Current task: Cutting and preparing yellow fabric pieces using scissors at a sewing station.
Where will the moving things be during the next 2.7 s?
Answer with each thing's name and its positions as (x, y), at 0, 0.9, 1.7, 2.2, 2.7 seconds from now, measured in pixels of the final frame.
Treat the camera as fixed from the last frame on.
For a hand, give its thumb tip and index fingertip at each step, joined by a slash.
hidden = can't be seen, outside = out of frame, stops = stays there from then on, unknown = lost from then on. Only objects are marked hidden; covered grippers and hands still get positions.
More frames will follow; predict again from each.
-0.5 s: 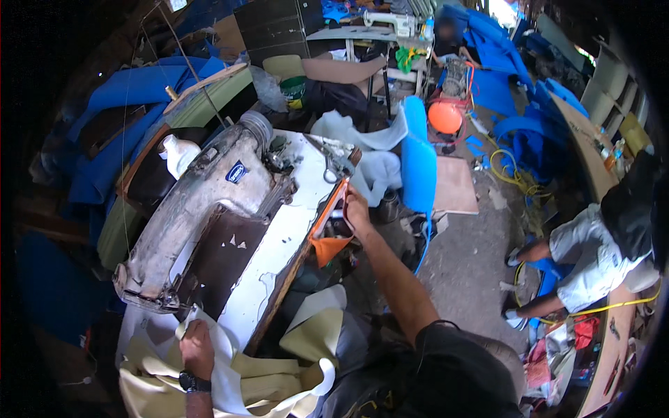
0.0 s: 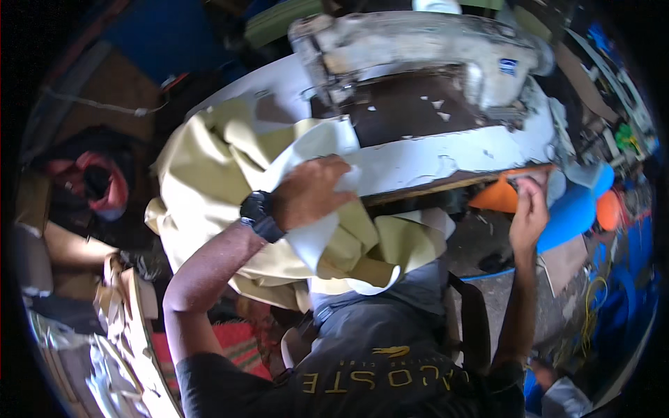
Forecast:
yellow fabric with white backing: (277, 204) (272, 198) (266, 191) (262, 192) (267, 178)
left hand: (343, 191)/(342, 174) (332, 192)/(340, 184) (336, 195)/(344, 187) (341, 154)/(344, 142) (341, 154)/(344, 145)
right hand: (520, 190)/(519, 182) (357, 236)/(358, 241) (358, 180)/(353, 159) (356, 219)/(354, 184) (357, 226)/(353, 189)

